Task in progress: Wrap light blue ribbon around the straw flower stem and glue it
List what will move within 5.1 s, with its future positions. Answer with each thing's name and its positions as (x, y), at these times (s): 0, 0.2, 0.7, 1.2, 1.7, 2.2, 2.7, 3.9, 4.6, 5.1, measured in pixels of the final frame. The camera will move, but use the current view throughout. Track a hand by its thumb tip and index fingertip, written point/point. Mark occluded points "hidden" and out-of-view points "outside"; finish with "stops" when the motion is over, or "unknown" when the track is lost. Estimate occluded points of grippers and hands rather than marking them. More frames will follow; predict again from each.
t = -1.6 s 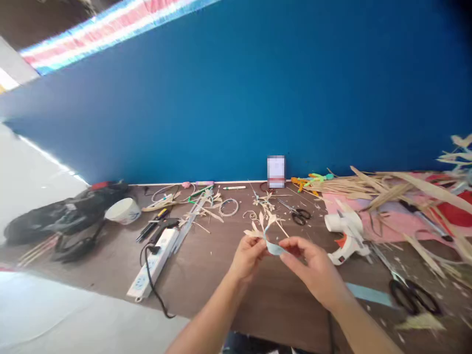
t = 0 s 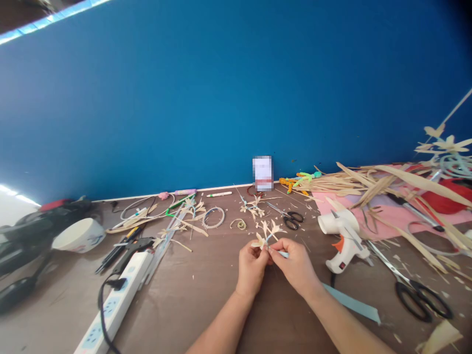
straw flower on wire stem: (266, 236) (266, 237) (266, 237) (264, 237) (264, 237) (265, 237) (265, 237) (258, 237) (242, 230) (251, 236)
light blue ribbon: (347, 300) (347, 300) (343, 299) (345, 304) (345, 305) (345, 301) (343, 300) (339, 299) (253, 302) (277, 318)
left hand: (269, 246)/(267, 249) (270, 247)/(269, 249) (270, 247)/(269, 250) (267, 245)/(267, 249) (269, 246)/(269, 248) (270, 248)/(271, 252) (272, 252)/(271, 252) (264, 246)/(267, 250) (250, 234)/(251, 237) (260, 251)/(264, 253)
right hand: (271, 248)/(270, 255) (271, 250)/(270, 257) (271, 251)/(270, 256) (276, 242)/(274, 245) (268, 252)/(270, 248) (271, 251)/(275, 257) (273, 253)/(274, 255) (270, 265)/(263, 255) outside (266, 262)/(261, 259)

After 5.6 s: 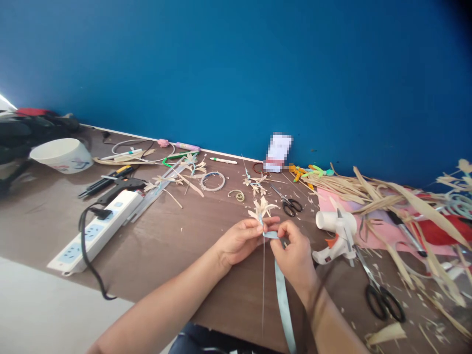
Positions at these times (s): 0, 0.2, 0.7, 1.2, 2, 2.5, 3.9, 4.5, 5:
straw flower on wire stem: (263, 213) (265, 215) (270, 222) (270, 220) (271, 218) (270, 218) (277, 217) stops
light blue ribbon: (282, 290) (289, 292) (296, 301) (294, 298) (295, 299) (295, 298) (291, 297) (290, 293) (288, 290)
left hand: (268, 228)/(267, 233) (267, 230)/(270, 234) (271, 234)/(270, 237) (272, 237)/(273, 234) (271, 237)/(272, 230) (270, 233)/(268, 228) (270, 231)/(268, 233) (272, 238)/(280, 229) (271, 230)/(273, 222)
right hand: (277, 240)/(280, 239) (276, 241)/(280, 240) (274, 237)/(269, 235) (275, 235)/(272, 235) (275, 231)/(274, 233) (273, 233)/(269, 232) (270, 229)/(270, 231) (275, 227)/(277, 228) (272, 231)/(274, 233)

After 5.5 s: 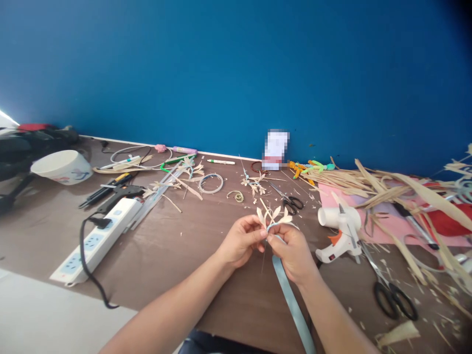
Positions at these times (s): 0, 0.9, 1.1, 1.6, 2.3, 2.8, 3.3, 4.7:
left hand: (269, 232)/(267, 227) (269, 231)/(265, 227) (269, 231)/(264, 229) (269, 232)/(268, 220) (272, 229)/(269, 237) (269, 227)/(265, 230) (266, 226)/(263, 231) (265, 230)/(268, 227)
right hand: (265, 235)/(268, 238) (266, 234)/(270, 238) (265, 233)/(269, 238) (268, 230)/(272, 235) (272, 226)/(273, 227) (269, 226)/(270, 228) (269, 227)/(268, 227) (272, 229)/(266, 229)

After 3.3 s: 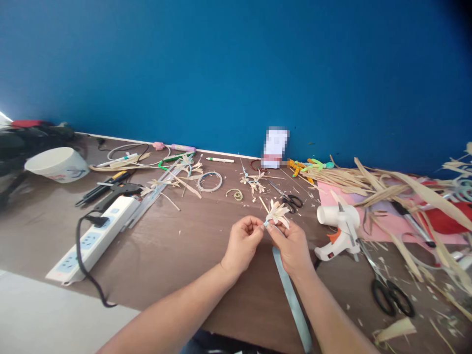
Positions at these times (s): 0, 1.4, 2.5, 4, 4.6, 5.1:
straw flower on wire stem: (275, 214) (278, 214) (264, 202) (285, 220) stops
light blue ribbon: (289, 290) (293, 291) (243, 258) (257, 254) (261, 203) (268, 200)
left hand: (265, 225)/(263, 229) (264, 228)/(268, 226) (262, 218)/(256, 225) (256, 213)/(256, 217) (276, 240)/(275, 233) (270, 233)/(272, 234)
right hand: (268, 225)/(268, 225) (271, 227)/(265, 228) (250, 307)/(235, 287) (274, 229)/(280, 234) (274, 226)/(280, 234) (274, 225)/(274, 234)

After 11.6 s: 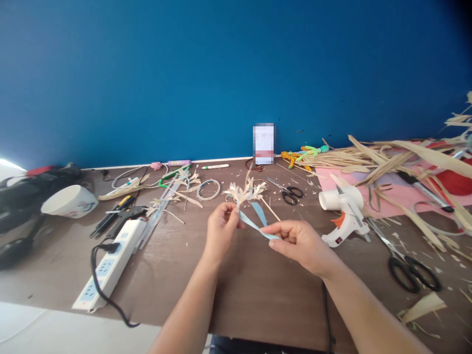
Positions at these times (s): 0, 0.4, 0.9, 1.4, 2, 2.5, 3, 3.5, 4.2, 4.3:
straw flower on wire stem: (240, 197) (191, 194) (170, 202) (247, 201) (171, 196) (133, 209) (32, 245) (221, 185) (258, 207) (259, 209)
light blue ribbon: (256, 226) (251, 218) (222, 216) (291, 215) (223, 194) (111, 288) (209, 229) (281, 204) (318, 234) (314, 230)
straw flower sprig with blue-wrapped stem: (254, 190) (254, 190) (254, 190) (254, 190) (254, 190) (236, 204) (173, 191) stops
left hand: (240, 209)/(239, 212) (195, 201)/(195, 202) (179, 207)/(177, 205) (253, 214)/(254, 218) (182, 201)/(182, 203) (99, 231)/(105, 238) (81, 263)/(87, 254) (227, 200)/(229, 205) (263, 218)/(266, 225) (264, 220)/(266, 226)
right hand: (267, 242)/(259, 235) (288, 216)/(283, 215) (364, 313)/(346, 313) (261, 236)/(259, 237) (262, 237)/(256, 231) (240, 224)/(226, 211) (216, 208)/(212, 206) (258, 193)/(252, 186) (267, 227)/(268, 222) (268, 227)/(269, 225)

